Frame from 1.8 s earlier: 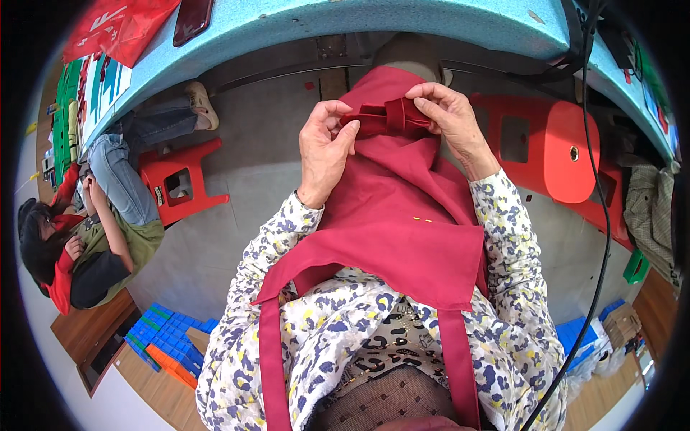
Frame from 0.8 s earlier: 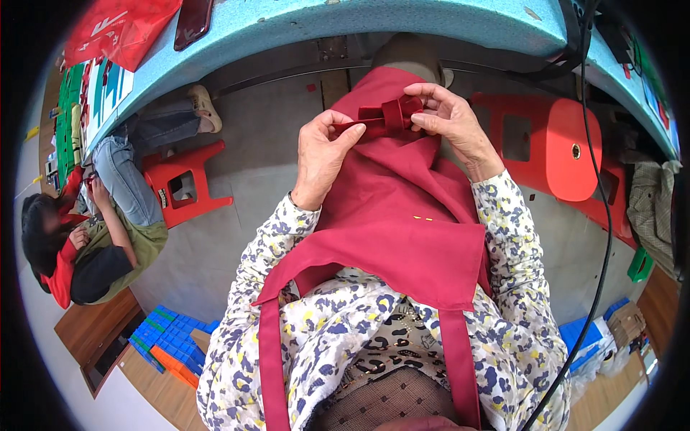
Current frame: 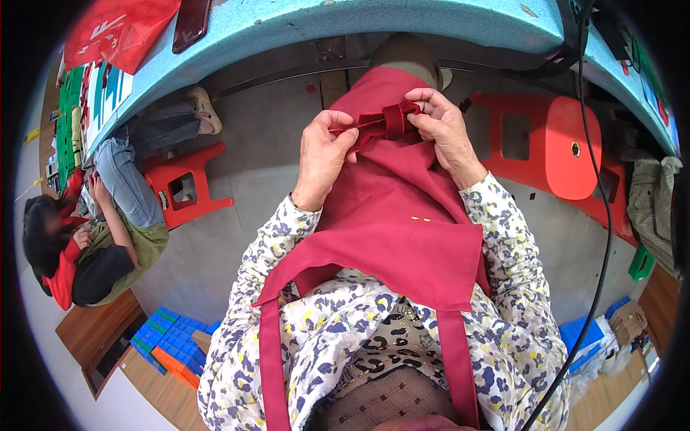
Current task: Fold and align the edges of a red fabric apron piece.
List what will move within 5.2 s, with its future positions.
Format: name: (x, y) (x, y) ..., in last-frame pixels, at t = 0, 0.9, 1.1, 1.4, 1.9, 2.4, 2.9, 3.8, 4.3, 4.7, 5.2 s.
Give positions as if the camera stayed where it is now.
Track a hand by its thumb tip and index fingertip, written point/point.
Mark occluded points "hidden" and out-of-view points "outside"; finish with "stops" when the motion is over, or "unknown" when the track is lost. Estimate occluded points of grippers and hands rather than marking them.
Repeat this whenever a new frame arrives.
dark red velvet ribbon bow: (386, 123) (393, 120) (394, 119) (393, 116) (328, 136) (314, 132) (353, 120) (426, 102) (414, 89) (411, 87) (391, 89)
left hand: (355, 130)/(351, 123) (358, 120)/(355, 117) (366, 115)/(365, 118) (366, 109)/(368, 115) (333, 115)/(339, 122) (306, 117)/(312, 125) (338, 123)/(339, 119) (408, 95)/(408, 94) (396, 87)/(399, 84) (390, 84)/(393, 84) (374, 87)/(376, 89)
right hand: (410, 116)/(406, 95) (415, 117)/(412, 96) (413, 113)/(412, 96) (415, 107)/(422, 94) (341, 143)/(333, 136) (324, 156)/(311, 151) (392, 124)/(391, 118) (456, 91)/(454, 93) (454, 101)/(454, 83) (441, 94)/(444, 71) (422, 97)/(426, 85)

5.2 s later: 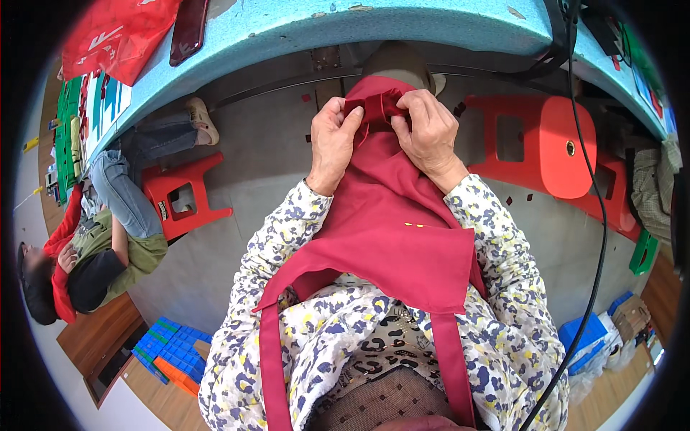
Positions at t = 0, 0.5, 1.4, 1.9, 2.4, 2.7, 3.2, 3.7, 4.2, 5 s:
dark red velvet ribbon bow: (374, 109) (374, 111) (363, 114) (349, 117) (339, 115) (351, 100) (363, 105) (375, 106) (367, 109) (352, 103)
left hand: (360, 107)/(361, 109) (357, 109)/(357, 112) (346, 112)/(346, 116) (326, 109)/(328, 111) (318, 107)/(320, 106) (322, 102)/(323, 101) (343, 98)/(344, 89) (359, 102)/(361, 99) (352, 104)/(349, 94) (339, 99)/(344, 93)
right hand: (403, 114)/(404, 104) (399, 113)/(404, 102) (389, 112)/(384, 99) (379, 118)/(379, 105) (369, 108)/(373, 104) (383, 109)/(388, 96) (393, 109)/(387, 88) (409, 109)/(399, 78) (402, 112)/(387, 78) (375, 91)/(391, 89)

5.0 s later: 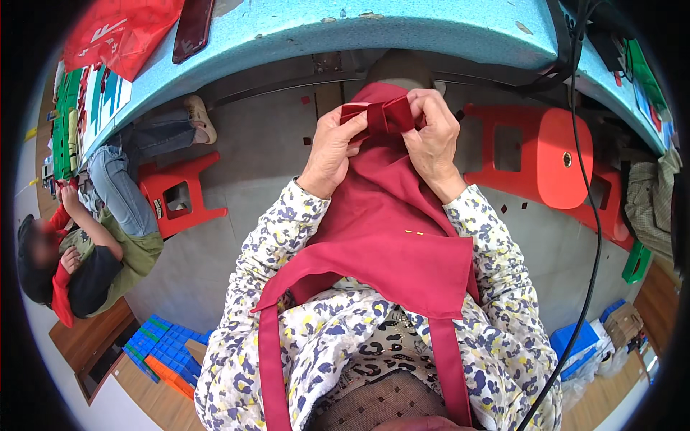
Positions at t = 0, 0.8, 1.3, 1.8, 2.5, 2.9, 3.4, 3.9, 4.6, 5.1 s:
dark red velvet ribbon bow: (378, 117) (408, 112) (374, 126) (358, 129) (359, 119) (352, 124) (358, 125) (374, 133) (355, 111) (362, 114)
left hand: (366, 112)/(371, 107) (393, 111)/(396, 102) (355, 116)/(363, 113) (326, 116)/(345, 116) (310, 114)/(317, 112) (320, 117)/(325, 118) (309, 110)/(321, 111) (320, 112)/(332, 107) (332, 102)/(335, 107) (338, 101)/(344, 105)
right hand: (400, 107)/(416, 107) (422, 113)/(436, 114) (392, 117)/(396, 123) (379, 120)/(378, 118) (375, 115)/(371, 106) (371, 117)/(368, 110) (374, 121)/(376, 110) (394, 132)/(401, 122) (388, 109)/(388, 100) (401, 114)/(395, 89)

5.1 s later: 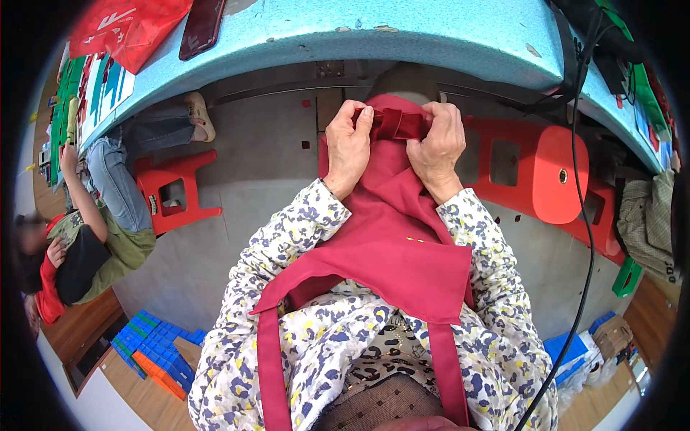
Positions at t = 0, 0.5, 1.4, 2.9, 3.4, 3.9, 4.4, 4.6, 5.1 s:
dark red velvet ribbon bow: (391, 124) (387, 128) (368, 144) (394, 142) (409, 145) (392, 154) (374, 154) (369, 153) (368, 153)
left hand: (368, 109)/(373, 113) (363, 109)/(367, 116) (345, 125)/(346, 128) (377, 128)/(376, 124) (398, 144)/(398, 124) (387, 157)/(391, 133) (367, 157)/(369, 131) (362, 156)/(360, 130) (330, 149)/(330, 132)
right hand: (427, 127)/(427, 104) (415, 135)/(410, 111) (392, 143)/(401, 127) (414, 140)/(427, 147) (427, 143)/(444, 143) (413, 152)/(419, 148) (398, 144)/(411, 147) (390, 145)/(401, 146) (386, 150)/(393, 143)

